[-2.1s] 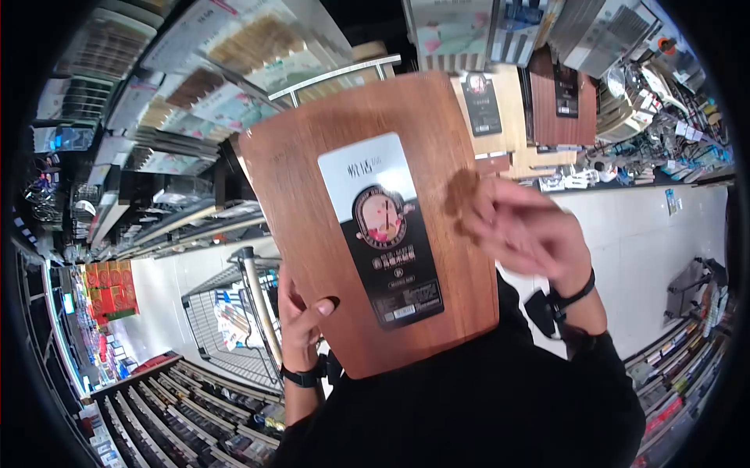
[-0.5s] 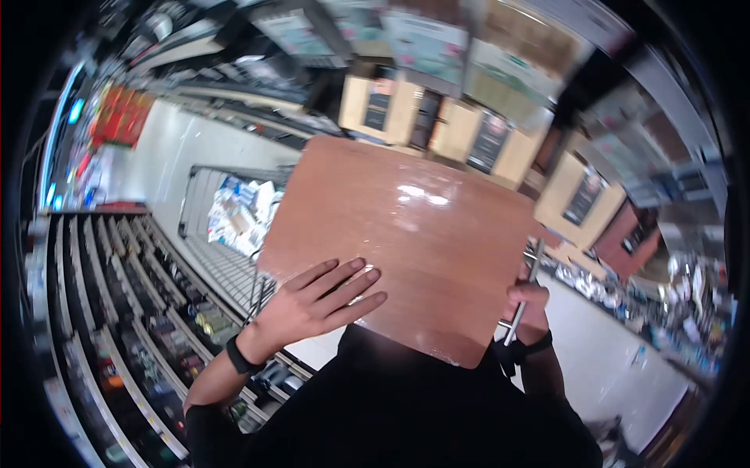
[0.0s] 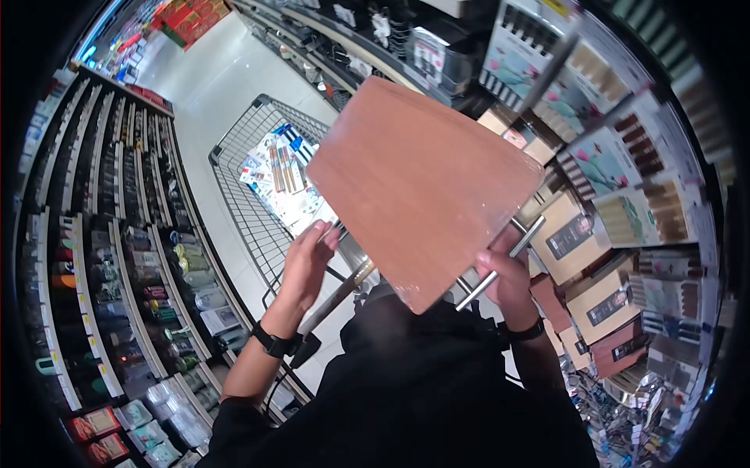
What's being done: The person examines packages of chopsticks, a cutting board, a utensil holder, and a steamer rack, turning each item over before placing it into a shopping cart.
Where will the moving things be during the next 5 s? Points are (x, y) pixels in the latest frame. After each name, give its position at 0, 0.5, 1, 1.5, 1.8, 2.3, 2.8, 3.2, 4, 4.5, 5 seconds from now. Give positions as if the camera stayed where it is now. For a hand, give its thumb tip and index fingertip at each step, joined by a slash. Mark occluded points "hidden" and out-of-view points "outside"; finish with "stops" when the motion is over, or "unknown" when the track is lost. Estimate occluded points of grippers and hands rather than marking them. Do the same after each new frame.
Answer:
reddish-brown wooden cutting board: (422, 187) (274, 156) (301, 169) (312, 172) (312, 173) (320, 168) stops
wire shopping cart: (281, 193) (281, 193) (281, 193) (281, 193) (281, 193) (281, 193) (303, 183) (296, 173) (264, 155) (239, 148) (229, 134)
left hand: (319, 223)/(328, 218) (254, 177)/(260, 172) (288, 181)/(293, 180) (301, 189)/(305, 193) (296, 199)/(296, 204) (374, 257)/(370, 234) (366, 280)/(351, 269) (349, 269)/(337, 263) (293, 215)/(281, 215) (262, 194)/(252, 192) (248, 175)/(239, 171)
right hand: (480, 260)/(481, 226) (398, 211)/(390, 192) (507, 298)/(504, 290) (491, 354)/(487, 351) (491, 336)/(486, 333) (509, 325)/(504, 321) (488, 346)/(482, 345) (502, 345)/(498, 340) (486, 342)/(485, 333) (433, 308)/(433, 298) (439, 241)/(443, 230)

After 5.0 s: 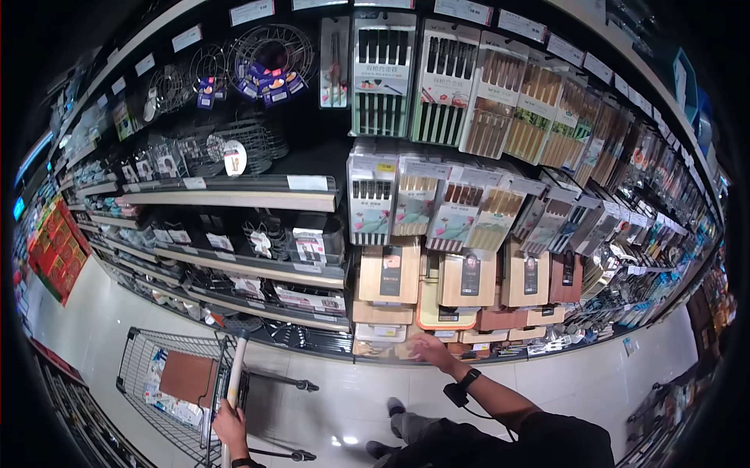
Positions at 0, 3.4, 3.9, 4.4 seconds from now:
wire shopping cart: (179, 386) hidden hidden (158, 365)

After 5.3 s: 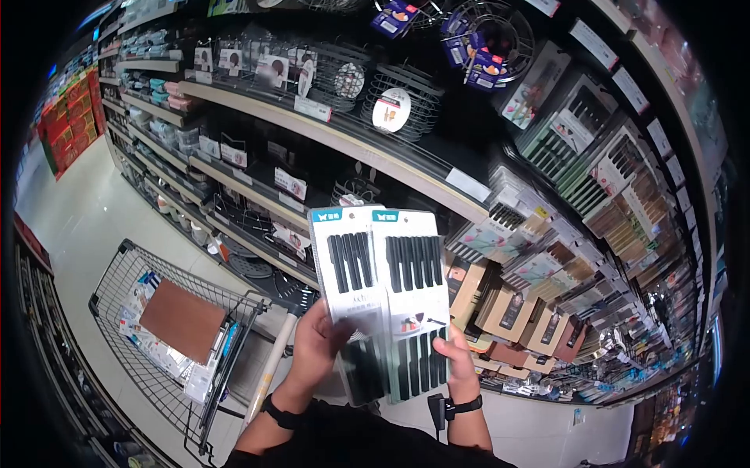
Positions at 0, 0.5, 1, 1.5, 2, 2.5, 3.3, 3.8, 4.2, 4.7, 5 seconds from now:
pack of black chopsticks: (415, 304) (401, 298) (365, 297) (338, 295) (330, 266) hidden hidden (353, 302) (328, 308) (173, 296) (185, 334)
pack of black chopsticks: (348, 302) (328, 288) (318, 291) (290, 275) (359, 240) (298, 279) (306, 295) (323, 297) (359, 277) (273, 303) (242, 312)
left hand: (354, 326)/(354, 300) (333, 304)/(336, 288) (356, 329)/(343, 302) (329, 322)/(323, 295) (322, 310)/(294, 272) (292, 316)/(309, 283) (293, 331)/(311, 292) (309, 331)/(328, 294) (311, 351)/(324, 326) (156, 291)/(167, 289) (171, 329)/(173, 331)
right hand: (434, 343)/(422, 318) (426, 344)/(420, 323) (436, 351)/(431, 346) (433, 338)/(422, 332) (360, 346)/(369, 307) (335, 367)/(338, 338) (390, 371)/(381, 361) (369, 327)/(350, 327) (363, 342)/(344, 342) (406, 353)/(397, 360) (420, 385)/(414, 390)

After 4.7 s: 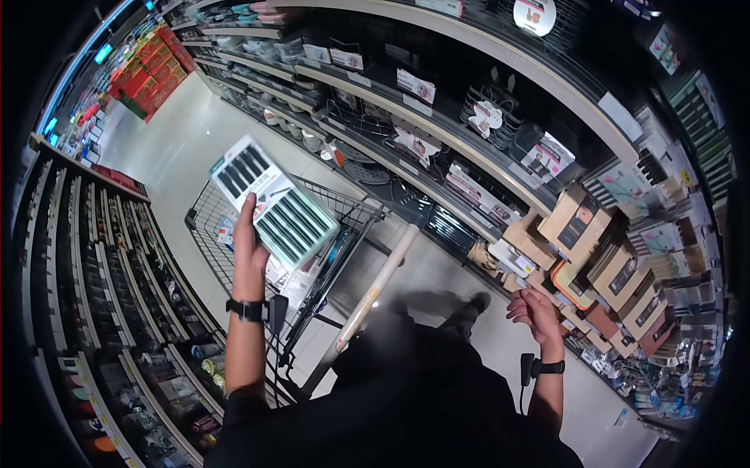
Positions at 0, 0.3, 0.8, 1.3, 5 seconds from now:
pack of black chopsticks: (274, 202) (286, 241) (303, 234) (301, 238) hidden
pack of black chopsticks: (389, 212) (353, 218) (318, 225) (317, 212) (317, 212)
left hand: (254, 198)/(268, 196) (272, 236)/(275, 238) (292, 219)/(299, 221) (294, 242)/(301, 243) unknown
right hand: (524, 293)/(512, 299) (521, 330)/(514, 334) (527, 373)/(523, 377) (514, 368)/(510, 370) unknown

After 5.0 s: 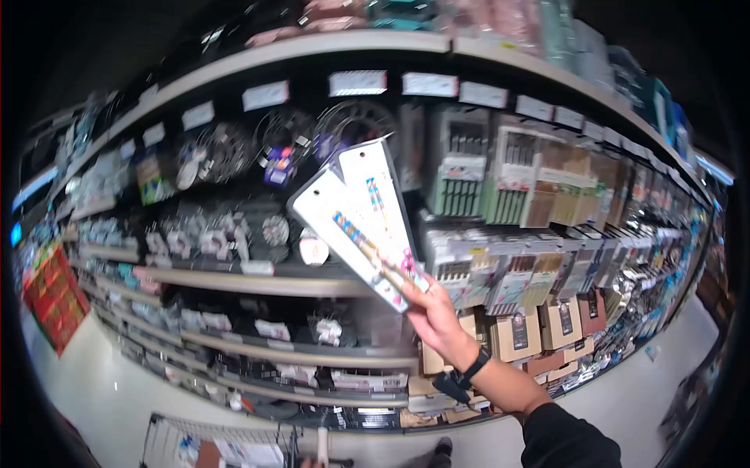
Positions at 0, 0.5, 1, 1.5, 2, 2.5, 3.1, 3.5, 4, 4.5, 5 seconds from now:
pack of colorful children's chopsticks: hidden (290, 391) (281, 374) (280, 383) (301, 393) (301, 400) (305, 421) (306, 420) (326, 383) (314, 399) (303, 422)
pack of colorful children's chopsticks: hidden (307, 363) (328, 373) (350, 365) (366, 357) (332, 463) (330, 458) (331, 458) (336, 433) (327, 441) (348, 379)

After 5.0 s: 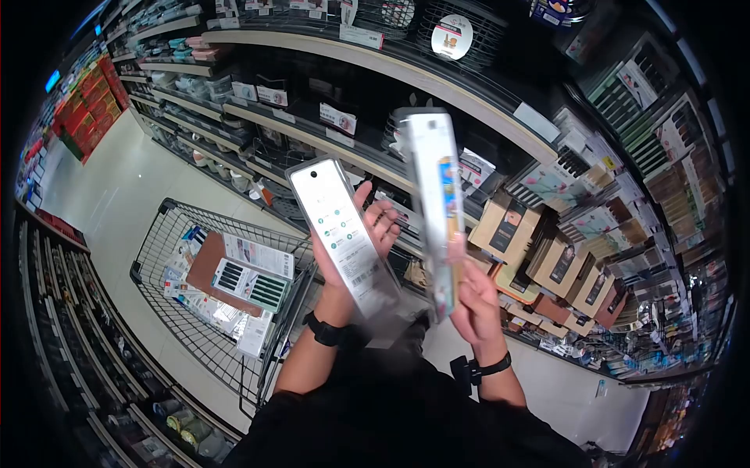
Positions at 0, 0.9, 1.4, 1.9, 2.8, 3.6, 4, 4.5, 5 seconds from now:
wire shopping cart: (220, 289) (220, 289) (220, 289) (220, 289) (220, 289) (252, 275) (271, 268) (270, 266) (257, 269)
pack of colorful children's chopsticks: (346, 243) (391, 245) (390, 208) (381, 229) (224, 317) hidden hidden hidden hidden
pack of colorful children's chopsticks: (437, 211) (401, 246) (420, 222) (386, 229) (226, 317) hidden hidden hidden hidden
left hand: (312, 212)/(365, 188) (380, 224)/(386, 210) (419, 250)/(408, 208) (394, 271)/(386, 236) (199, 306)/(198, 308) (343, 338)/(327, 307) (339, 342)/(325, 323) (339, 339)/(323, 340) (319, 334)/(302, 338)
right hand: (456, 292)/(447, 258) (397, 310)/(403, 264) (421, 298)/(420, 271) (427, 295)/(420, 279) (426, 306)/(421, 300) (447, 304)/(444, 300) (505, 246)/(501, 240) (512, 238)/(506, 232) (512, 234)/(505, 229)

